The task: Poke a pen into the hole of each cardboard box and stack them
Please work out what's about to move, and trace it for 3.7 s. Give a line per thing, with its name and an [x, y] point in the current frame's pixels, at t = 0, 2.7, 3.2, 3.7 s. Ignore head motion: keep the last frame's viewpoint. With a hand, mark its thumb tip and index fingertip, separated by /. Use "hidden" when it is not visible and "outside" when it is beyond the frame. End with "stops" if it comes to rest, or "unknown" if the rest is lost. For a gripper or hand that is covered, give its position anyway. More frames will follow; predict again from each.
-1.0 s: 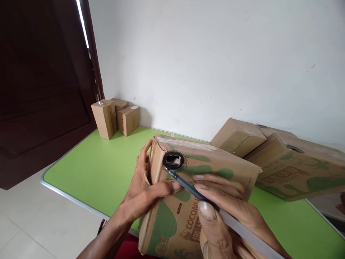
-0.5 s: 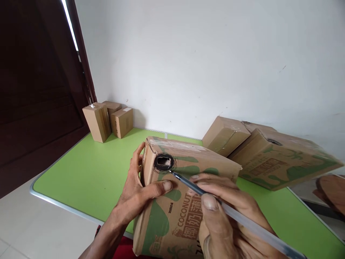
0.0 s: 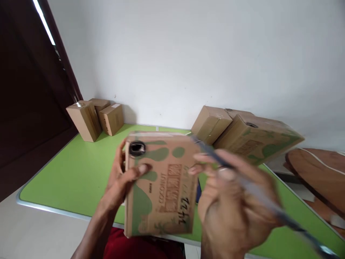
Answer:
black smartphone: [198, 191] [153, 168] [154, 168] [185, 167]
right hand: [214, 162]/[218, 150] [170, 158]/[142, 161] [174, 159]/[144, 161] [215, 165]/[173, 159]

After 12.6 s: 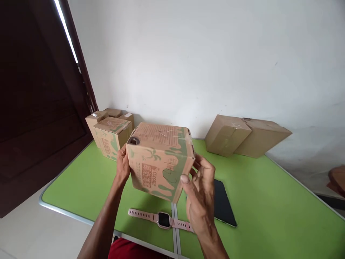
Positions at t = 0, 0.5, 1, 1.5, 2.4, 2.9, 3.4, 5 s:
green-printed coconut box with corner hole: [160, 160] [162, 155] [167, 163] [173, 173] [174, 166] [170, 166] [166, 165] [159, 172]
black and clear pen: [194, 192] [194, 192] [194, 192] [194, 192] [194, 192] [194, 192] hidden [197, 155]
left hand: [130, 140]/[132, 154] [146, 134]/[139, 145] [153, 146]/[149, 134] [164, 155]/[154, 133] [171, 144]/[165, 135] unknown
right hand: [181, 173]/[190, 153] [179, 169]/[184, 159] [183, 178]/[189, 177] [165, 147]/[193, 139] [171, 136]/[191, 135] [197, 155]/[195, 150] [179, 179]/[179, 174] [167, 148]/[165, 151]

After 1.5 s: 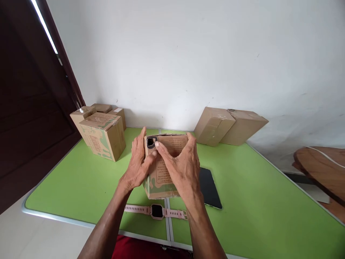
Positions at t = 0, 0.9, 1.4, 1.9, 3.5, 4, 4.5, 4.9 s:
green-printed coconut box with corner hole: [164, 165] [165, 159] [162, 159] [158, 158] [151, 165] [151, 165] [146, 161] [146, 160]
black and clear pen: [185, 182] [185, 182] [185, 182] hidden [187, 146] [183, 149] [191, 165] [176, 175]
left hand: [155, 149]/[145, 127] [162, 136]/[156, 128] unknown
right hand: [155, 140]/[183, 131] [161, 128]/[181, 127] [187, 146]/[185, 142] [171, 170]/[171, 166] [157, 141]/[155, 144] [158, 139]/[158, 137] [184, 155]/[182, 155] [169, 167]/[169, 163]

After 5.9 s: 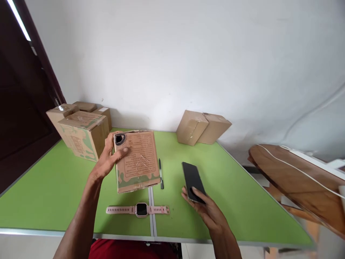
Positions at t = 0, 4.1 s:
black smartphone: [194, 182] [169, 183]
right hand: [188, 186]/[189, 184] [88, 165]/[81, 172]

